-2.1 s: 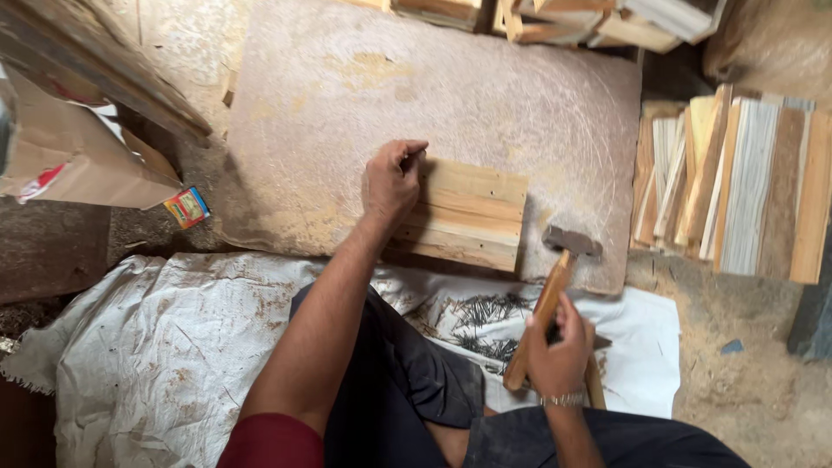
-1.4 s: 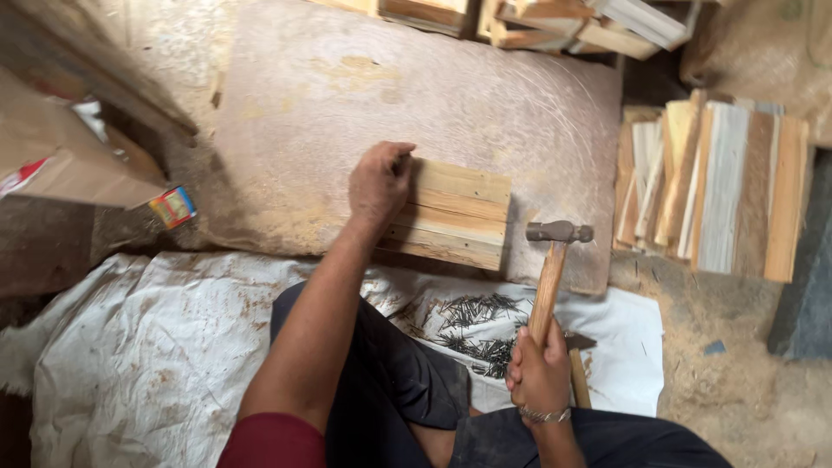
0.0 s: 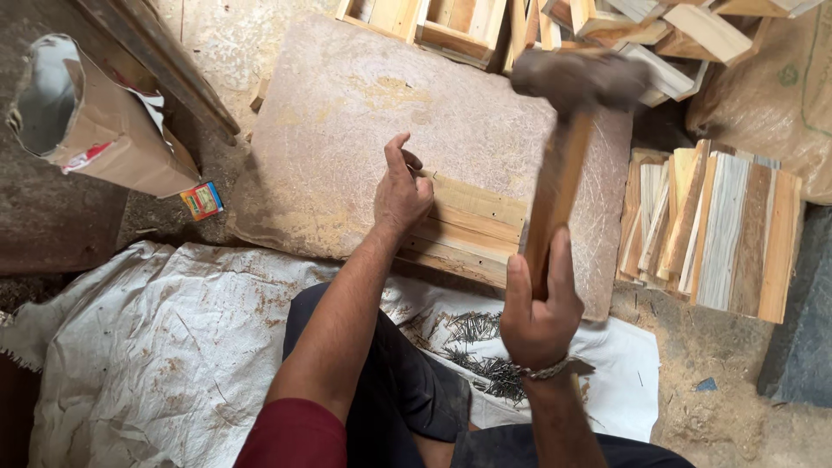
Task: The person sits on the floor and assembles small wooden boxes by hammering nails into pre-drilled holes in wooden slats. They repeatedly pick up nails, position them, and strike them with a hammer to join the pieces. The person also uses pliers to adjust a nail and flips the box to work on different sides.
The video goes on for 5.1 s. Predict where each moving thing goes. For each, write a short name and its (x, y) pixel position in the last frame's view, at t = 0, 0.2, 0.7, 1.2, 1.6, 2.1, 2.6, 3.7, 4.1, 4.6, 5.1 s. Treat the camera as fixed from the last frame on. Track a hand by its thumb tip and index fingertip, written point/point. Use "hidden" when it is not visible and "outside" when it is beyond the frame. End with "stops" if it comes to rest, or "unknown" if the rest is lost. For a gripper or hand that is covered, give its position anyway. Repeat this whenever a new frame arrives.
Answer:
small wooden slat box: (468, 230) (462, 229) (463, 225) (460, 223) (444, 215) (452, 183) (424, 196) (448, 187) (451, 189) (441, 190) (450, 188)
ball-peen hammer with wooden handle: (559, 175) (469, 218) (480, 210) (534, 294) (517, 300) (504, 290) (504, 298) (635, 227) (560, 301) (502, 255) (478, 288)
left hand: (416, 182)/(403, 133) (416, 179)/(405, 138) (413, 170)/(403, 143) (407, 160)/(395, 133) (416, 204)/(383, 168) (448, 228)/(488, 199) (400, 230)/(373, 211) (399, 184)/(406, 172) (392, 196)/(410, 151) (393, 200)/(373, 178) (391, 203)/(373, 183)
right hand: (515, 265)/(546, 228) (475, 262)/(499, 222) (478, 262)/(498, 227) (509, 342)/(544, 314) (495, 346)/(526, 318) (489, 327)/(508, 304) (489, 332)/(506, 307) (590, 283)/(630, 249) (537, 357)/(571, 324) (473, 347)/(504, 314) (469, 350)/(496, 308)

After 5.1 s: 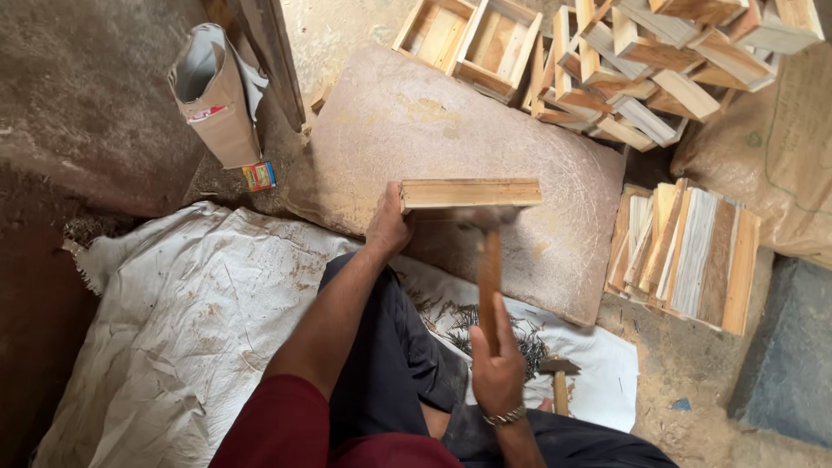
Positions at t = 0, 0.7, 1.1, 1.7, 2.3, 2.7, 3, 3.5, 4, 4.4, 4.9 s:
small wooden slat box: (468, 199) (466, 205) (469, 204) (489, 219) (538, 268) (538, 267) (537, 274) (522, 277) (519, 279) (531, 288) (529, 288)
ball-peen hammer with wooden handle: (489, 273) (588, 293) (550, 254) (554, 337) outside outside (630, 458) (610, 424) (595, 402) (595, 372) (587, 363)
left hand: (416, 205)/(403, 186) (474, 178)/(467, 177) (477, 182)/(466, 183) (515, 194)/(521, 195) (550, 312)/(585, 281) (519, 317)/(578, 268) (522, 323)/(573, 270) (509, 314)/(551, 258) (514, 323)/(544, 261) (533, 342)/(546, 279) (532, 342)/(545, 278)
right hand: (476, 327)/(503, 291) (560, 357)/(596, 325) (536, 322)/(561, 283) (529, 382)/(560, 357) outside outside outside (584, 467)/(603, 457) (585, 444)/(598, 435) (582, 409)/(608, 391) (574, 406)/(599, 384)

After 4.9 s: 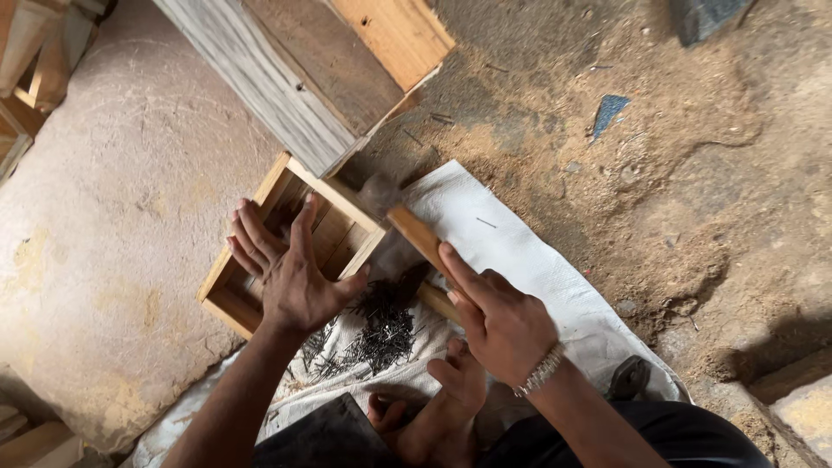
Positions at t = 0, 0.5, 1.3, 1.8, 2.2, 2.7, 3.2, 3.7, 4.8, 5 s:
small wooden slat box: (294, 247) (294, 247) (291, 246) (289, 248) (288, 248) (287, 247) (286, 248) (283, 241) (392, 389) (372, 426)
ball-peen hammer with wooden handle: (422, 238) (430, 235) (422, 238) (418, 237) (418, 238) (434, 234) (427, 242) (445, 221) (513, 251) (513, 251)
left hand: (371, 275)/(307, 199) (370, 275)/(308, 198) (369, 275)/(307, 200) (364, 277)/(305, 202) (360, 276)/(305, 204) (359, 277)/(302, 204) (361, 279)/(297, 209) (350, 268)/(301, 204) (293, 402)/(300, 344) (294, 393)/(302, 363)
right hand: (460, 296)/(456, 243) (463, 295)/(456, 243) (457, 300)/(451, 243) (459, 302)/(458, 250) (459, 303)/(455, 249) (460, 300)/(464, 243) (452, 303)/(451, 253) (464, 287)/(471, 222) (453, 328)/(423, 296) (424, 425)/(423, 344)

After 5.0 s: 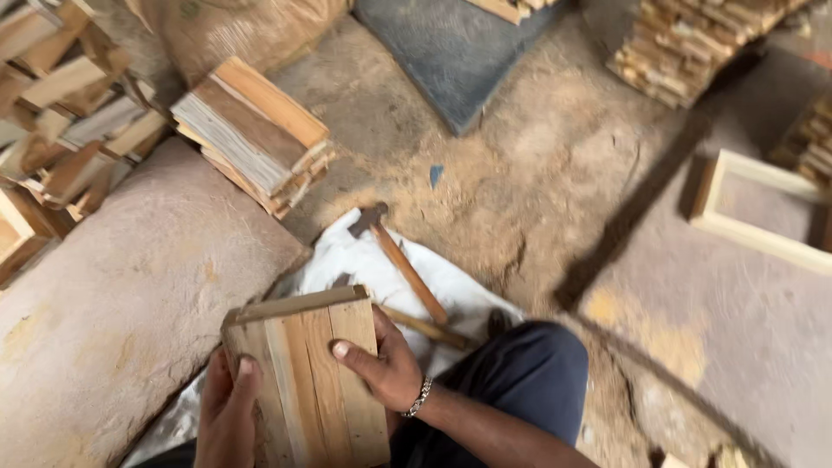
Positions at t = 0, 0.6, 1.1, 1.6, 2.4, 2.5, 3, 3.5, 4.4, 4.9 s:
small wooden slat box: (309, 380) (184, 336) (189, 319) (188, 321) (181, 328) (182, 329) (170, 337) (170, 336) (176, 336) (181, 334)
green-handled pliers: (499, 324) (499, 324) (499, 323) (485, 268) (250, 299) (267, 282) (250, 280) (253, 275) (205, 272) (376, 286)
left hand: (249, 360)/(256, 346) (184, 282)/(173, 280) (223, 279)/(186, 246) (255, 330)/(203, 261) (215, 287)/(200, 272) (213, 288)/(200, 274) (208, 299)/(191, 284) (204, 295)/(195, 286) (209, 288)/(201, 289) (212, 294)/(200, 287)
right hand: (343, 349)/(341, 310) (488, 349)/(499, 341) (500, 351)/(531, 334) (491, 260)/(515, 256) (299, 322)/(304, 306) (317, 303)/(307, 270) (320, 280)/(272, 263) (308, 264)/(267, 260) (264, 284)/(234, 249) (385, 325)/(383, 298)

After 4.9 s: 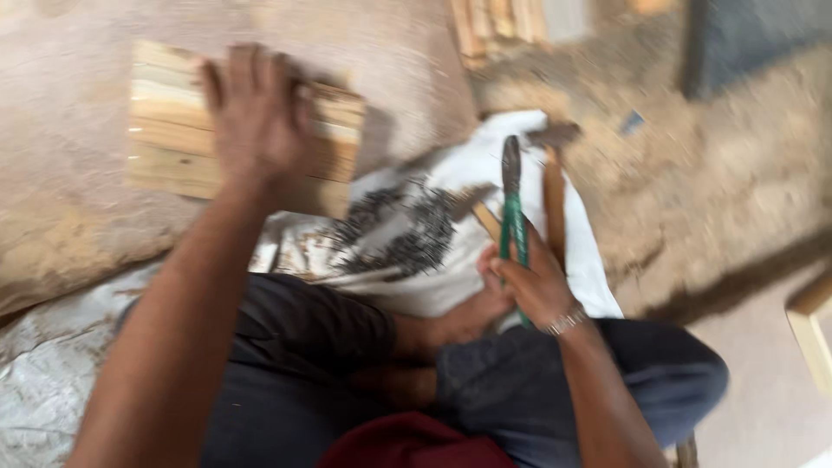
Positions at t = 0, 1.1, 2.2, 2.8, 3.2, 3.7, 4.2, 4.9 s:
ball-peen hammer with wooden handle: (555, 192) (549, 185) (544, 189) (461, 239) (437, 227) (391, 177) (409, 171) (436, 198)
green-handled pliers: (512, 214) (587, 198) stops
left hand: (300, 97)/(283, 74) (399, 249)/(396, 246) (326, 109)/(329, 105) (334, 111)/(344, 103) (349, 114)/(356, 100) (353, 116)/(323, 44) (328, 105)/(291, 37) (325, 88)/(303, 52)
right hand: (495, 258)/(497, 224) (524, 218)/(559, 191) (525, 198)/(514, 194) (448, 297)/(469, 254) (439, 283)/(468, 230) (413, 238)/(424, 179) (431, 238)/(455, 185) (473, 214)/(513, 184)

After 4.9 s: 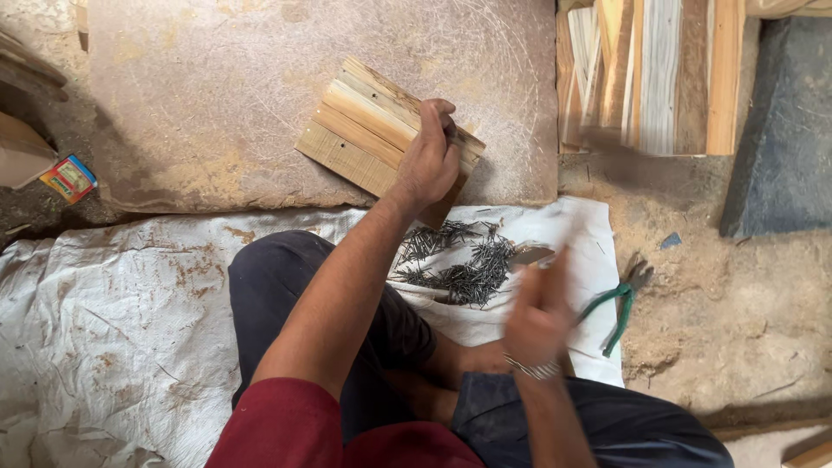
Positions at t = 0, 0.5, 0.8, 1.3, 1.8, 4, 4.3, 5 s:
small wooden slat box: (390, 139) (390, 141) (389, 139) (391, 136) (475, 182) outside stops
ball-peen hammer with wooden handle: (572, 227) (666, 288) (552, 235) (496, 271) (492, 277) (488, 264) stops
open rectangular wooden frame: hidden hidden hidden hidden hidden outside outside (466, 172)
left hand: (450, 136)/(447, 107) (454, 138)/(446, 109) (451, 135)/(446, 103) (358, 117)/(312, 98) (433, 170)/(405, 141) outside outside (328, 178)/(363, 181)
right hand: (551, 264)/(597, 248) (566, 269)/(614, 244) (513, 286)/(558, 258) (475, 288)/(505, 264) (474, 282)/(509, 258) unknown

